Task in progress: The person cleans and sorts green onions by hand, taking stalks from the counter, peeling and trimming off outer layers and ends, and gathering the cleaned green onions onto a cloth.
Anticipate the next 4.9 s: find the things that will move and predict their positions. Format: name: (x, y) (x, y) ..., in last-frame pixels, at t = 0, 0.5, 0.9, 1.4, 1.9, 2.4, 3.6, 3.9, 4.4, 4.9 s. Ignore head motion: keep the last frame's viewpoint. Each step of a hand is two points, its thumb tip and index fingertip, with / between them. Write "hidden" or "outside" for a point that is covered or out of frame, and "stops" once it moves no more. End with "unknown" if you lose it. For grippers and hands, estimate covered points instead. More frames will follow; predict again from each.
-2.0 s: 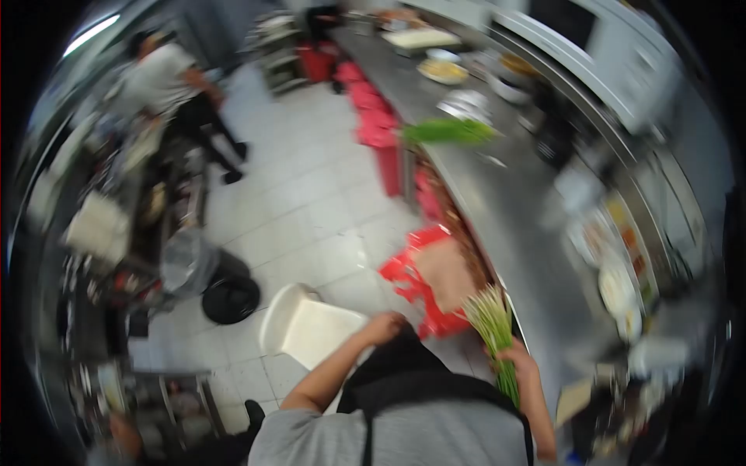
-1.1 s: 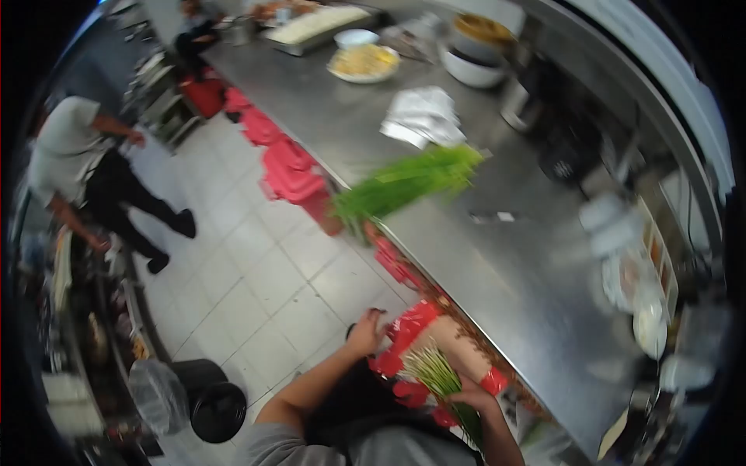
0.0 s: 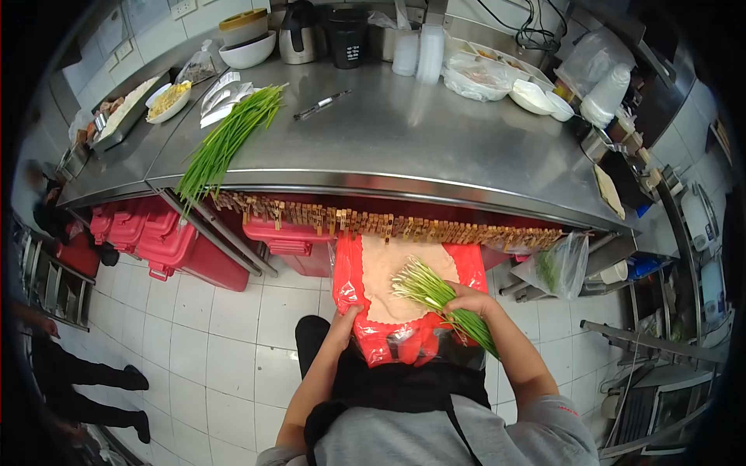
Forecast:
bunch of green onions: (445, 302) (441, 321) (456, 316) (452, 299) (480, 316) stops
red plastic-covered tray with beige cloth: (408, 294) (416, 311) stops
few green onion stalks: hidden hidden hidden hidden (439, 305) (425, 297) (457, 308) (452, 313) (457, 311) (464, 318)
left hand: (359, 306)/(359, 298) (320, 329)/(305, 314) (391, 324)/(398, 313) (412, 312)/(410, 305) (389, 283)/(400, 282) (414, 294)/(416, 291) (425, 299)/(426, 297) (432, 308)/(431, 312) (388, 299)/(386, 299) (439, 314)/(443, 299)
right hand: (444, 312)/(430, 292) (427, 300)/(426, 283) (443, 337)/(438, 322) (447, 318)/(440, 306) (421, 289)/(412, 296) (421, 278)/(410, 271) (458, 313)/(457, 310) (442, 315)/(442, 311) (460, 315)/(458, 316) (450, 316)/(449, 315)

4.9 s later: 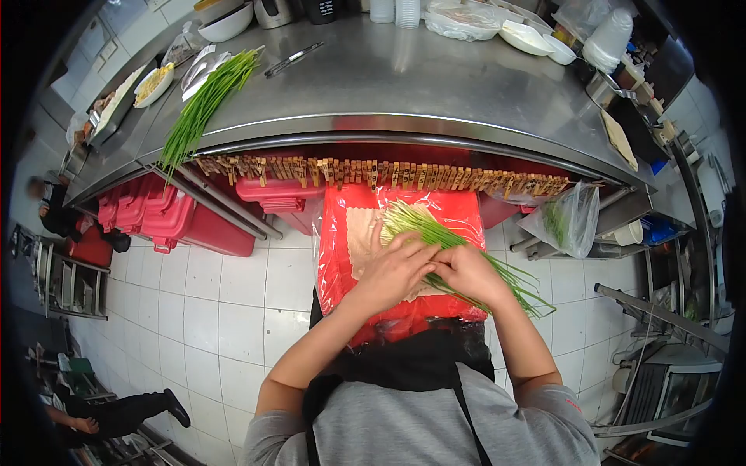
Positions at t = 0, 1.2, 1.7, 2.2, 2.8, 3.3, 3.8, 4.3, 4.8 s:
few green onion stalks: (452, 268) (477, 154) (550, 209) (423, 260) (439, 254) (444, 250) (427, 248) (445, 217) (410, 248)
left hand: (423, 263)/(427, 246) (406, 239)/(426, 237) (357, 231)/(368, 234) (369, 259)/(370, 250) (389, 246)/(395, 247) (380, 243)/(358, 224) (391, 254)/(391, 243) (376, 266)/(378, 261) (376, 258)/(384, 256)
right hand: (437, 266)/(438, 265) (507, 105)/(496, 119) (556, 183)/(540, 232) (413, 266)/(419, 264) (420, 258)/(422, 261) (418, 255)/(420, 257) (401, 256)/(403, 252) (423, 215)/(424, 214) (382, 253)/(383, 246)

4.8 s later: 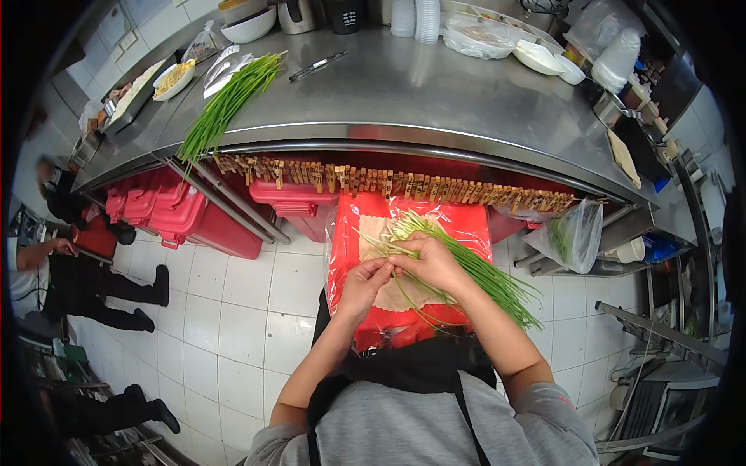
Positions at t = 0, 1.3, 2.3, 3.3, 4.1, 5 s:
few green onion stalks: (422, 256) (486, 192) (472, 191) (520, 172) (597, 194) (431, 259)
left hand: (389, 264)/(396, 263) (413, 234)/(421, 229) (423, 228)/(424, 226) (459, 213)/(475, 212) (383, 238)/(390, 240) (390, 239)/(399, 240)
right hand: (395, 260)/(396, 253) (464, 177)/(459, 173) (450, 188)/(447, 183) (510, 143)/(503, 142) (619, 168)/(601, 160) (411, 265)/(411, 267)

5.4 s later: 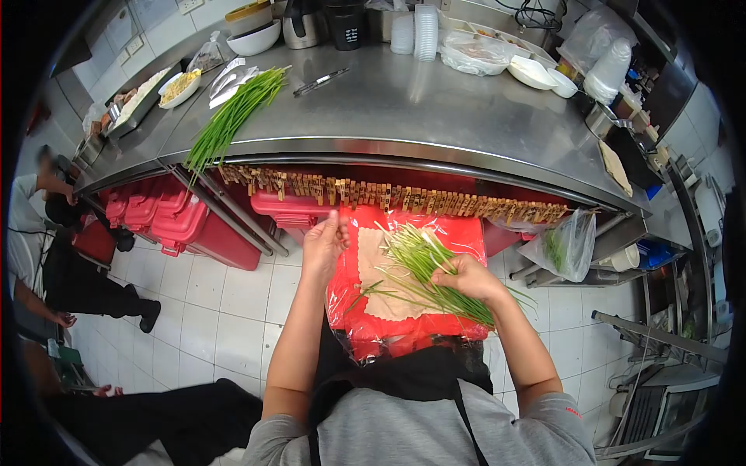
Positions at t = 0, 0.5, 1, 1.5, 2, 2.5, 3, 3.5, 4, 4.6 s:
few green onion stalks: (450, 270) (444, 245) (478, 205) (462, 216) (557, 194) (545, 209) (543, 215) (540, 215) (497, 210) (512, 223)
left hand: (337, 217)/(350, 221) (411, 257)/(416, 258) (416, 303)/(417, 300) (430, 232)/(445, 233) (379, 281)/(377, 261) (383, 307)/(385, 291) (378, 309)/(387, 301) (392, 279)/(396, 280) (435, 250)/(447, 250) (383, 246)/(390, 247)
right hand: (434, 280)/(432, 283) (420, 254)/(417, 248) (454, 195)/(453, 198) (440, 208)/(439, 211) (560, 169)/(548, 166) (535, 193)/(524, 193) (532, 202)/(521, 202) (524, 202)/(515, 203) (483, 195)/(479, 196) (502, 216)/(504, 205)

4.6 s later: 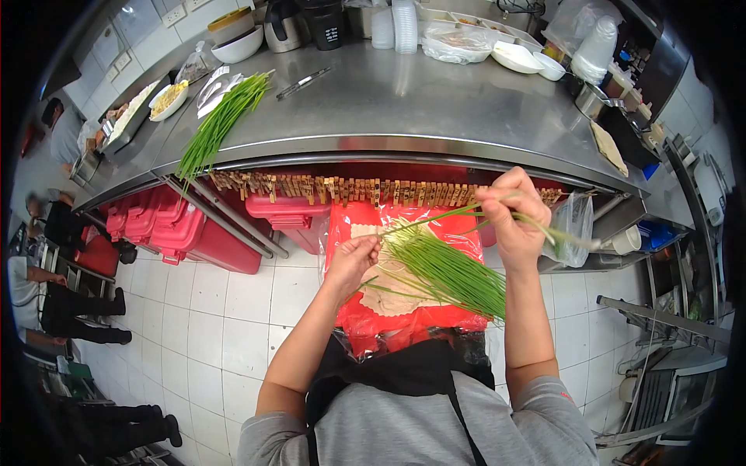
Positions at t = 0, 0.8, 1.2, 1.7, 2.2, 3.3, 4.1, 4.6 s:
few green onion stalks: (499, 210) (415, 275) (467, 243) (443, 248) (434, 224) (473, 199) (438, 234) (424, 275)
left hand: (373, 241)/(380, 241) (362, 276)/(361, 275) (359, 260)/(356, 261) (411, 222)/(416, 218) (404, 216)/(406, 215) (407, 262)/(420, 261) (359, 287)/(351, 282) (381, 276)/(370, 268)
right hand: (482, 202)/(483, 191) (405, 283)/(410, 278) (449, 252)/(447, 258) (430, 259)/(427, 263) (412, 228)/(413, 225) (481, 163)/(470, 170) (427, 249)/(431, 244) (421, 286)/(427, 281)

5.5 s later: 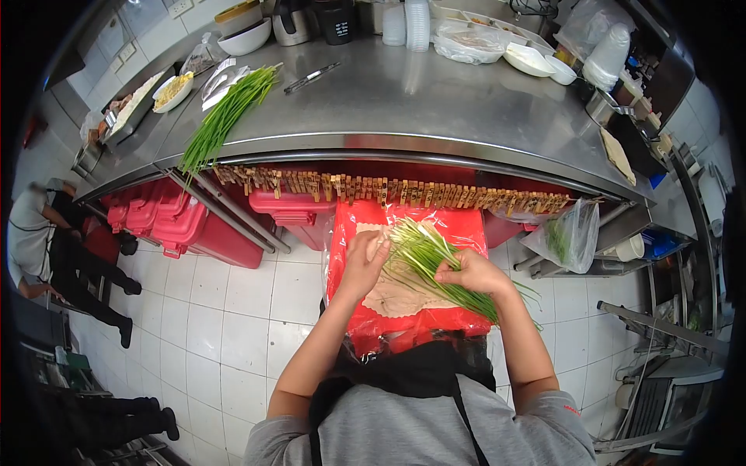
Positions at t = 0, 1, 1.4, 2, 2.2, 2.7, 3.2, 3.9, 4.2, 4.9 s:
few green onion stalks: (450, 266) (454, 263) (448, 264) (445, 265) (451, 265) (445, 265) (450, 261) (464, 236) (450, 220) (451, 206)
left hand: (390, 246)/(382, 237) (400, 262)/(390, 229) (411, 262)/(415, 257) (406, 263)/(411, 261) (393, 255)/(400, 261) (408, 261)/(412, 266) (366, 240)/(374, 249) (371, 251)/(374, 246) (413, 249)/(427, 239) (400, 239)/(411, 242)
right hand: (438, 279)/(440, 279) (445, 273)/(448, 271) (439, 277)/(440, 275) (438, 276)/(440, 274) (442, 276)/(445, 273) (439, 277)/(441, 275) (440, 280)/(441, 276) (447, 246)/(450, 248) (433, 227)/(436, 230) (434, 216)/(437, 219)

